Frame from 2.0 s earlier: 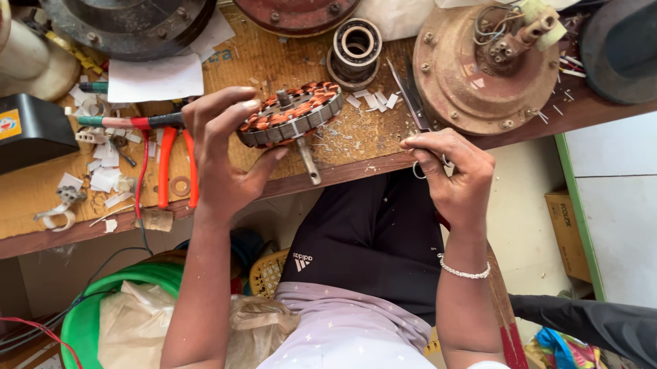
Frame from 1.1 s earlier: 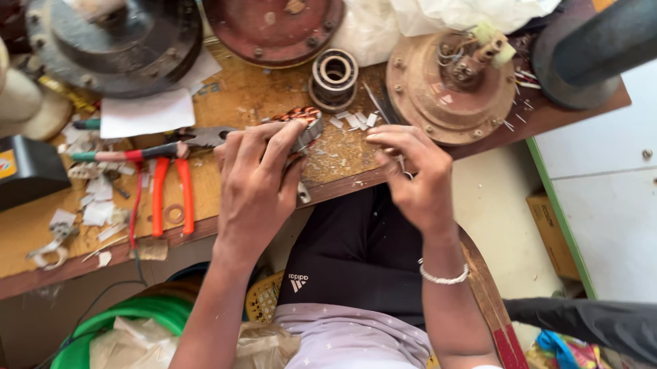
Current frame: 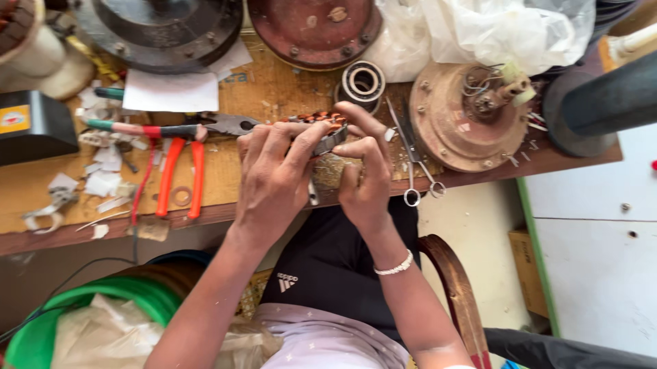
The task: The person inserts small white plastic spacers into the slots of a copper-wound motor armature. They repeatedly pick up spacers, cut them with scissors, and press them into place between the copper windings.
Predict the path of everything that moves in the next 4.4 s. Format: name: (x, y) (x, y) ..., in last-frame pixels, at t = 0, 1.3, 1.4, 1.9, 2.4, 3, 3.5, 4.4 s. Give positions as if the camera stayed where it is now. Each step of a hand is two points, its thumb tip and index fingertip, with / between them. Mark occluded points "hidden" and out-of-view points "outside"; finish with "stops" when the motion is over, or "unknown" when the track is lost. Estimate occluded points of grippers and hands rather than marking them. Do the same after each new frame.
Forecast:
copper-wound motor armature with shaft: (313, 133) (294, 129) stops
steel scissors: (411, 156) (413, 146) (415, 145) (423, 157) (448, 212) (462, 197) (417, 206) (388, 229)
small white plastic spacer: hidden hidden hidden hidden (395, 156) (384, 187) (372, 181) (391, 192)
left hand: (307, 160)/(322, 123) (374, 195)/(374, 177) (375, 159)/(385, 137) (384, 127)/(389, 113) (385, 163)/(392, 152) (382, 187)/(380, 184) (369, 175)/(365, 175) (386, 190)/(386, 186)
right hand: (343, 153)/(336, 147) (420, 184)/(441, 154) (419, 187)/(444, 150) (425, 197)/(456, 156) (403, 241)/(402, 217) (406, 224)/(410, 190) (377, 235)/(377, 211) (368, 287)/(355, 251)

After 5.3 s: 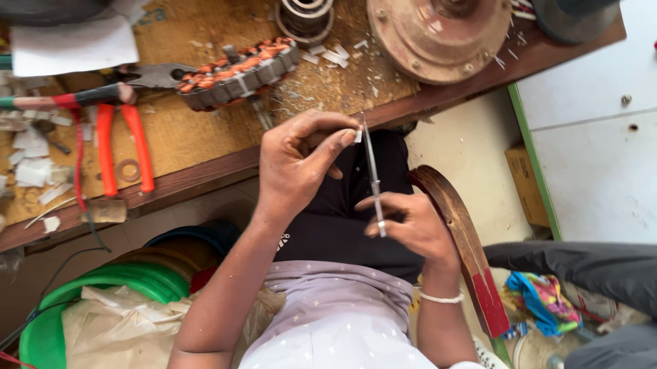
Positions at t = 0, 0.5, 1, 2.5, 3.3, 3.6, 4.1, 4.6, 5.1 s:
copper-wound motor armature with shaft: (239, 75) (239, 75) (239, 75) (239, 75) (239, 75) (239, 75) (239, 75) (234, 71) (256, 83)
steel scissors: (375, 184) (407, 112) (385, 84) stops
small white plastic spacer: (357, 135) (338, 147) (322, 151) (357, 174) (330, 258) (314, 266) (369, 210) (361, 188) (307, 119)
left hand: (349, 136)/(351, 122) (338, 157)/(340, 137) (320, 157)/(320, 140) unknown
right hand: (374, 229)/(367, 209) (408, 145)/(429, 117) (361, 134)/(359, 113) (359, 173)/(359, 166) (325, 251)/(334, 243) (310, 264)/(319, 256) (376, 219)/(366, 200) (368, 194)/(371, 185) (310, 114)/(321, 107)

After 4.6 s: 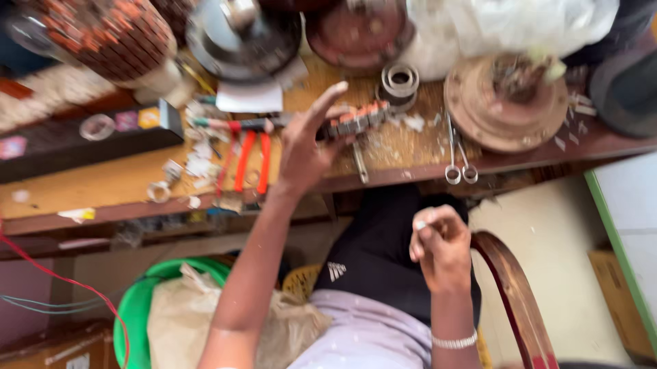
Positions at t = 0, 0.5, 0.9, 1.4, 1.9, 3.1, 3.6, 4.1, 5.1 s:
copper-wound motor armature with shaft: (352, 121) (362, 128) (359, 129) (349, 126) (339, 132) (349, 129) (348, 132) (349, 161) (359, 161)
small white plastic spacer: (420, 224) (392, 157) (382, 134) (370, 134) (359, 140) (363, 134) (362, 139) (362, 172) (366, 175)
left hand: (355, 140)/(338, 87) (368, 146)/(374, 97) (370, 147)/(371, 108) (369, 140)/(370, 108) (352, 147)/(348, 84) (362, 143)/(361, 114) (356, 149)/(358, 118) (359, 177)/(366, 138) (368, 177)/(360, 142)
right hand: (425, 230)/(428, 224) (395, 154)/(404, 151) (386, 134)/(392, 126) (377, 134)/(375, 127) (366, 144)/(369, 133) (373, 141)/(365, 132) (371, 143)/(360, 136) (363, 187)/(373, 151) (365, 180)/(374, 150)

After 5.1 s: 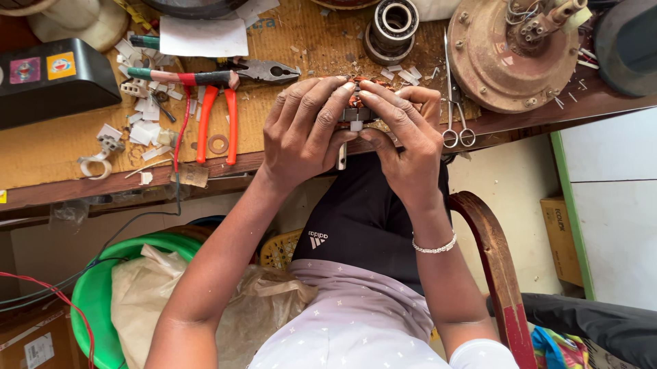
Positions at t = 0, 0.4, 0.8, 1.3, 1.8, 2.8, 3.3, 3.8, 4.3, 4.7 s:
copper-wound motor armature with shaft: (351, 108) (352, 103) (347, 106) (348, 104) (344, 96) (336, 87) (352, 96) (352, 78) stops
left hand: (359, 127)/(347, 82) (360, 126)/(344, 86) (356, 123)/(341, 91) (354, 119)/(342, 92) (339, 128)/(319, 87) outside (112, 142)/(110, 121) (261, 149)/(262, 130) (260, 132)/(263, 115) (346, 209)/(355, 196)
right hand: (354, 131)/(365, 92) (357, 126)/(364, 89) (355, 124)/(360, 91) (356, 124)/(360, 93) (352, 119)/(350, 87) (353, 110)/(356, 85) (382, 110)/(371, 80) (373, 106)/(362, 49) (500, 110)/(498, 104) (424, 81)/(432, 66)

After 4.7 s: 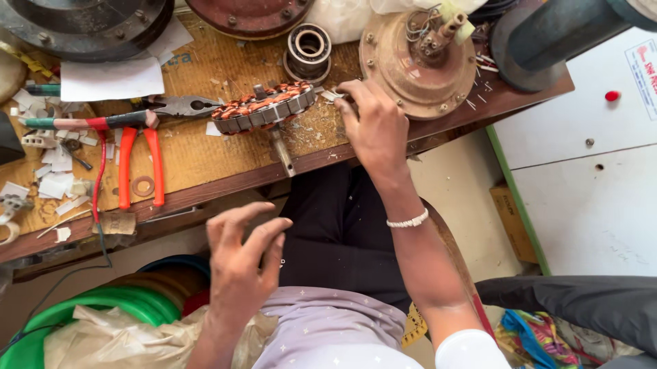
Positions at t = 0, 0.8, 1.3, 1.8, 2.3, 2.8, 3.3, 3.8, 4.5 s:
steel scissors: (366, 105) (366, 105) (366, 105) (366, 105) (375, 104) (378, 127) (355, 232) (332, 240) (341, 244)
small white plastic spacer: (337, 96) (331, 159) (327, 219) (332, 233) (337, 229) (351, 239) (322, 209) (317, 201) (315, 197)
left hand: (280, 235)/(284, 221) (312, 226)/(312, 194) (326, 226)/(328, 213) (328, 233)/(328, 230) (334, 223)/(332, 227) (347, 238)/(349, 236) (315, 206)/(318, 205) (311, 200)/(313, 196) (310, 196)/(313, 195)
right hand: (338, 102)/(343, 87) (340, 162)/(340, 155) (333, 224)/(337, 220) (384, 168)/(389, 172) (379, 146)/(392, 127) (391, 167)/(402, 126) (345, 276)/(336, 253) (334, 290)/(317, 261) (341, 288)/(336, 274)

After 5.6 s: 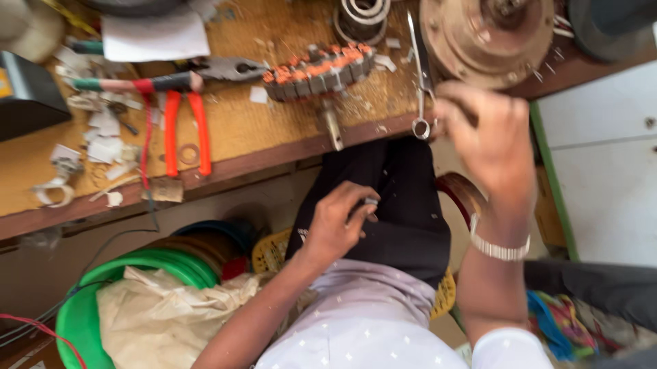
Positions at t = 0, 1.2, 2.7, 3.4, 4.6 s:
copper-wound motor armature with shaft: (319, 74) (319, 74) (299, 57) (305, 68) (303, 63)
small white plastic spacer: (371, 202) (427, 155) (336, 53) (326, 68) (308, 61)
left hand: (370, 208)/(374, 198) (314, 137)/(299, 106) (307, 77)/(301, 24) (315, 85)/(312, 34) (310, 77)/(312, 29)
right hand: (436, 120)/(433, 108) (440, 157)/(430, 150) (343, 55)/(347, 38) (339, 65)/(335, 56) (327, 62)/(317, 49)

